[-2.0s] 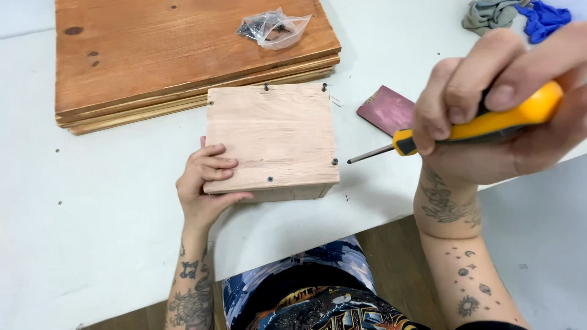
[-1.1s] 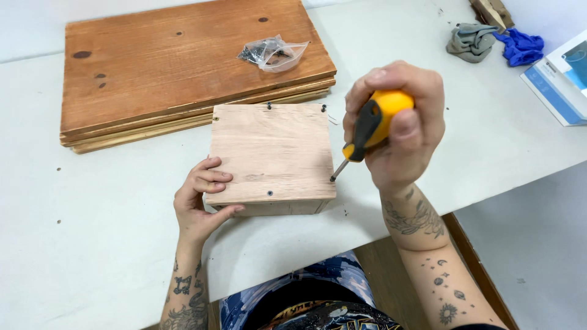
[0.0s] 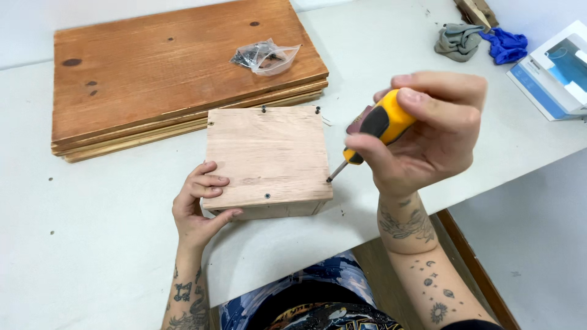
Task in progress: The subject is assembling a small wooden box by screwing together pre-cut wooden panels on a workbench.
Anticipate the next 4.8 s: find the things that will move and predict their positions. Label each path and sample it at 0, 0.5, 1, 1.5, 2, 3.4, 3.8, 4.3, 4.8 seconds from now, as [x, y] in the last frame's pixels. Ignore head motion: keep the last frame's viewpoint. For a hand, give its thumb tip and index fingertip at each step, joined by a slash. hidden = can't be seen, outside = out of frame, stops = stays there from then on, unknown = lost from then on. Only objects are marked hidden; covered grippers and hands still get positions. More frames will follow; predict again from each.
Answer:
small light wooden box: [267, 161] [268, 162] [266, 162] [265, 161] [264, 161] [255, 149] [254, 151] [257, 147] [261, 147]
yellow and black screwdriver: [374, 131] [358, 124] [358, 133] [364, 140] [357, 135] [290, 159] [300, 154] [315, 171] [331, 137]
left hand: [239, 211]/[216, 194] [239, 211]/[216, 196] [239, 210]/[215, 196] [239, 210]/[216, 196] [216, 190]/[210, 190] [199, 137]/[205, 115] [300, 197]/[292, 178] [301, 195]/[288, 181] [305, 197]/[295, 178]
right hand: [360, 127]/[408, 99] [385, 123]/[379, 81] [390, 119]/[381, 87] [392, 133]/[383, 94] [384, 137]/[379, 99] [316, 146]/[288, 125] [313, 159]/[309, 112] [310, 186]/[310, 151] [330, 120]/[355, 92]

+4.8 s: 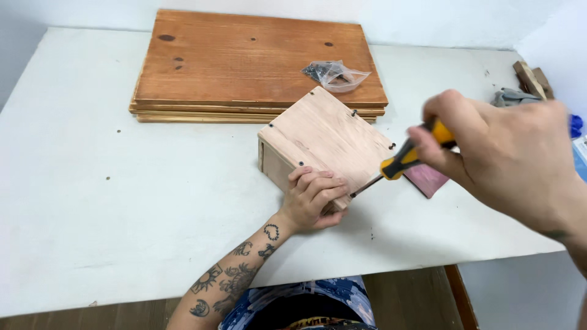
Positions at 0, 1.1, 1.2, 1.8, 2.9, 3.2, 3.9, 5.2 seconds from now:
yellow and black screwdriver: [408, 157] [388, 179] [397, 175] [403, 170] [391, 155] [426, 162] [400, 171] [398, 166]
left hand: [347, 210]/[344, 190] [315, 191]/[306, 151] [314, 192]/[305, 152] [314, 191]/[304, 152] [393, 185]/[374, 138] [433, 183]/[433, 188] [390, 178]/[376, 176] [371, 171]/[367, 172]
right hand: [412, 141]/[443, 122] [439, 167]/[390, 167] [436, 172]/[392, 160] [429, 170]/[414, 165] [391, 102]/[429, 125] [440, 177]/[452, 181] [428, 170]/[409, 180] [404, 154]/[412, 171]

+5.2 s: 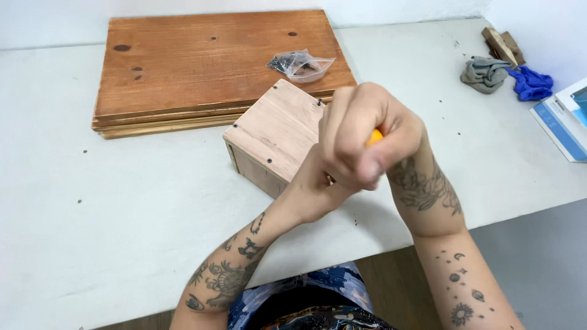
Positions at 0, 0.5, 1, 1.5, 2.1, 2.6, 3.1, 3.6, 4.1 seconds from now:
yellow and black screwdriver: [358, 151] [357, 144] [361, 155] [358, 147] [353, 152] [358, 159] [360, 133] [354, 146] [357, 161]
left hand: [340, 158]/[337, 160] [350, 167]/[356, 159] [339, 151]/[351, 167] [270, 138]/[269, 139] [255, 143]/[268, 143] [260, 143]/[271, 144] [270, 144]/[281, 145] [267, 148]/[281, 147] [270, 149]/[284, 147]
right hand: [339, 142]/[361, 157] [343, 83]/[341, 143] [467, 141]/[412, 123] [374, 81]/[369, 137] [369, 114]/[353, 146] [387, 116]/[355, 135] [430, 107]/[400, 125] [385, 96]/[364, 130] [350, 122]/[331, 151]

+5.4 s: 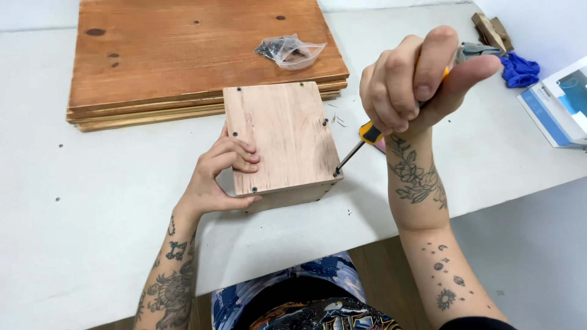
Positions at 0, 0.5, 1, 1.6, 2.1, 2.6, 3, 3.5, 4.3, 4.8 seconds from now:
yellow and black screwdriver: [390, 117] [389, 123] [381, 141] [380, 136] [388, 140] [383, 144] [384, 137] [386, 137] [382, 144] [387, 144]
right hand: [495, 60]/[430, 89] [497, 80]/[430, 108] [471, 116]/[410, 136] [409, 129]/[408, 97] [433, 142]/[415, 110] [425, 144]/[402, 109] [405, 150]/[415, 100] [391, 157]/[417, 100] [393, 155]/[401, 123] [377, 151]/[399, 117]

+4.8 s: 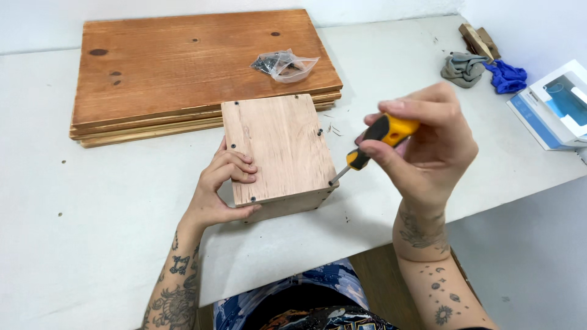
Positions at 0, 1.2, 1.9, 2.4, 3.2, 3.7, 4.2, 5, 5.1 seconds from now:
yellow and black screwdriver: [375, 143] [372, 149] [363, 130] [398, 168] [383, 153] [412, 90] [378, 150] [394, 167] [360, 171]
left hand: [261, 206]/[251, 185] [266, 204]/[256, 178] [265, 203]/[254, 179] [263, 201]/[253, 179] [268, 203]/[258, 179] [271, 202]/[233, 159] [209, 180]/[201, 153] [226, 169]/[241, 149] [228, 169]/[242, 150]
right hand: [367, 150]/[385, 118] [368, 147]/[385, 111] [372, 113]/[386, 109] [459, 169]/[447, 176] [415, 122]/[389, 133] [395, 54]/[383, 46] [341, 124]/[330, 122] [459, 142]/[435, 156] [397, 146]/[388, 162]

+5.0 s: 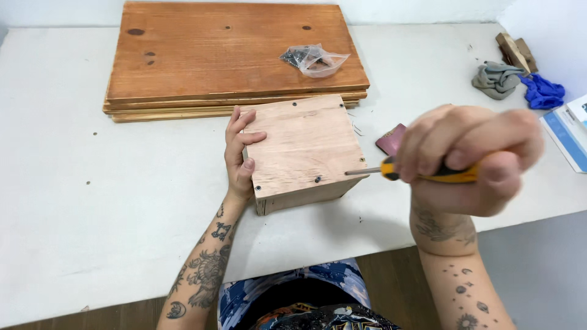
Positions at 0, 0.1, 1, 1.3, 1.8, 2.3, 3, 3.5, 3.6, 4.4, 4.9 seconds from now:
yellow and black screwdriver: [425, 170] [390, 170] [376, 161] [369, 156] [364, 135] [364, 134] [361, 138] [358, 137] [369, 141] [347, 149] [355, 140]
right hand: [498, 151]/[469, 163] [432, 148]/[418, 164] [415, 140]/[392, 148] [405, 155]/[402, 123] [351, 127]/[397, 84] [360, 135]/[402, 100] [360, 128]/[378, 87] [380, 132]/[380, 95] [367, 131]/[395, 99] [370, 150]/[357, 104] [384, 141]/[378, 97]

